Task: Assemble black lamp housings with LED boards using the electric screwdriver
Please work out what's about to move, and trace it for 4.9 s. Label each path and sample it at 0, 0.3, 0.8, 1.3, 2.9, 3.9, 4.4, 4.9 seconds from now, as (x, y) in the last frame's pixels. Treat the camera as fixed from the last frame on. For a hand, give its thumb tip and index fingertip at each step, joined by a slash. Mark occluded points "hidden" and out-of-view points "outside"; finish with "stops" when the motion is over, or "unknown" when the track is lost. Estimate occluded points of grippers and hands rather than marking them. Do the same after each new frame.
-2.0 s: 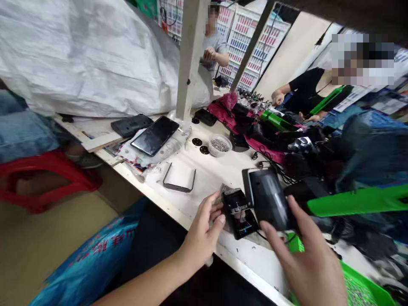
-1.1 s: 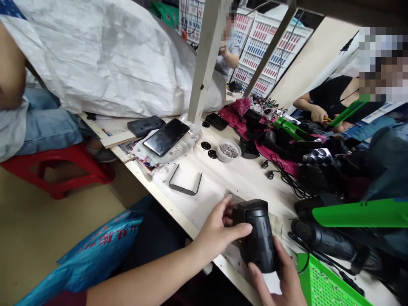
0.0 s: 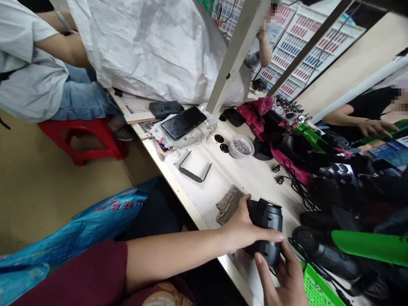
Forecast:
black lamp housing with LED board: (254, 228) (253, 226) (250, 222) (252, 218) (261, 233) (259, 228) (261, 233) (264, 241)
black vented housing cover: (268, 231) (265, 229) (262, 225) (257, 215) (263, 231) (262, 227) (262, 232) (268, 241)
left hand: (285, 238)/(249, 195) (280, 233)/(254, 197) (278, 225)/(253, 195) (264, 209)/(256, 202) (273, 238)/(260, 216) (274, 231)/(259, 210) (278, 242)/(261, 216) (285, 256)/(267, 219)
right hand: (256, 255)/(277, 237) (244, 249)/(281, 236) (249, 248)/(286, 237) (277, 259)/(270, 264) unknown

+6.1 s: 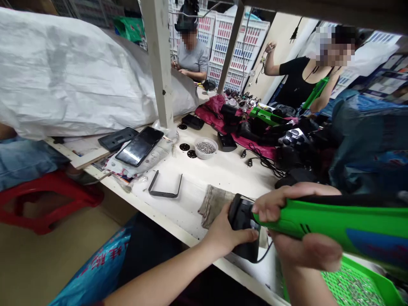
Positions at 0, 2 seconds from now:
green electric screwdriver: (331, 225) outside
left hand: (258, 237)/(244, 209) (257, 225)/(240, 202)

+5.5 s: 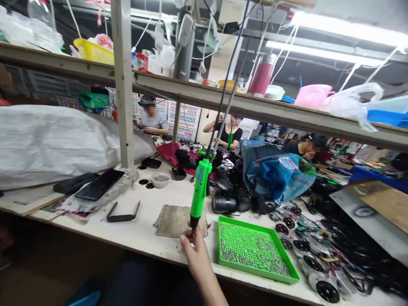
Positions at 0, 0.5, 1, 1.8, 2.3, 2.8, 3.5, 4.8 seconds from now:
green electric screwdriver: (200, 189) (192, 190) (221, 176) stops
black lamp housing with LED board: hidden hidden (216, 185) hidden hidden (209, 184) (208, 184) (197, 183)
right hand: (182, 234)/(184, 227) (220, 206)/(218, 198) (212, 184)/(217, 172) (227, 190)/(224, 188) (226, 195)/(223, 196) (227, 195)/(224, 196) (228, 179)/(229, 180) (205, 198)/(205, 179)

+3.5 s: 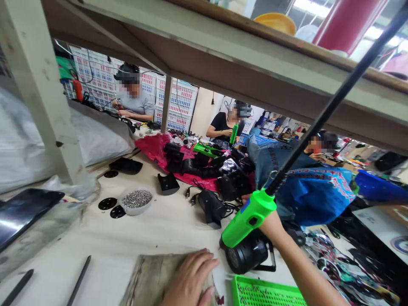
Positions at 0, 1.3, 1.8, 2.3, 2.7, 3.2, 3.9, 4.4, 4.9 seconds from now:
green electric screwdriver: (247, 219) (247, 219) (247, 219) (231, 233) (207, 209) (200, 207) (194, 205) stops
black lamp housing with LED board: (212, 207) (199, 215) (198, 216) (213, 217) stops
black cylindrical lamp housing: (268, 225) (268, 225) (268, 225) (268, 225) (268, 225) (258, 227) (262, 234) (262, 240) (262, 240)
black lamp housing with cord: (229, 187) (229, 187) (229, 187) (229, 187) (229, 187) (229, 187) (229, 187) (233, 186) (239, 186)
left hand: (203, 287)/(219, 263) (204, 292)/(218, 262) (210, 298)/(214, 243) (199, 261)/(197, 245) (187, 238)/(183, 225) (188, 234)/(181, 222) (183, 231)/(175, 219) stops
right hand: (244, 203)/(243, 203) (207, 234)/(208, 200) (210, 234)/(202, 209) unknown

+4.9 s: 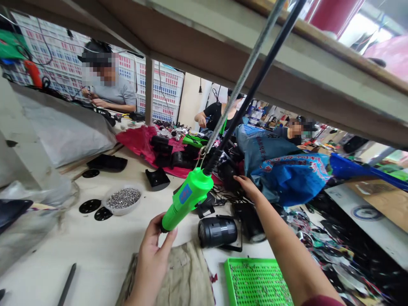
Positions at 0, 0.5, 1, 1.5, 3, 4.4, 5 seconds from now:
green electric screwdriver: (186, 199) (192, 203) (183, 198) (183, 196) (263, 211) stops
black lamp with bracket and cord: (218, 231) (218, 231) (218, 231) (218, 231) (218, 231) (229, 197) (187, 176)
black lamp housing with cord: (229, 176) (225, 179) (224, 174) (244, 164) (244, 172) hidden (223, 185)
left hand: (175, 226)/(167, 215) (176, 226)/(165, 217) (170, 221)/(160, 213) (172, 221)/(165, 212) (224, 197)/(219, 189) (226, 204)/(226, 197) (186, 173)/(199, 175)
right hand: (235, 177)/(235, 176) (245, 185)/(245, 184) (226, 180)/(229, 177) (242, 171)/(246, 166) (238, 183)/(253, 171) (261, 265)/(254, 253) (259, 266)/(251, 255)

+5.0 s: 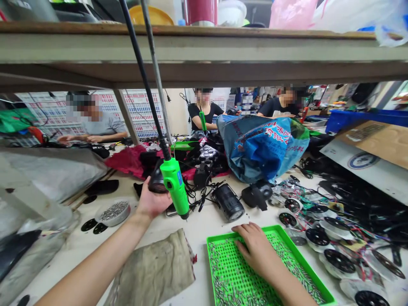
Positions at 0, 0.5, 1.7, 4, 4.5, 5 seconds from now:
green electric screwdriver: (175, 186) (175, 186) (175, 186) (175, 186) (175, 186) (168, 200)
black lamp with bracket and cord: (159, 178) (165, 163) (97, 167) (97, 288) (99, 274) (145, 277)
left hand: (153, 176)/(166, 174) (147, 166)/(168, 167) (47, 167)/(93, 172) (60, 297)/(100, 276) (78, 277)/(105, 264) (131, 272)/(139, 270)
right hand: (238, 240)/(230, 232) (209, 180)/(214, 172) (145, 215)/(138, 171) outside unknown

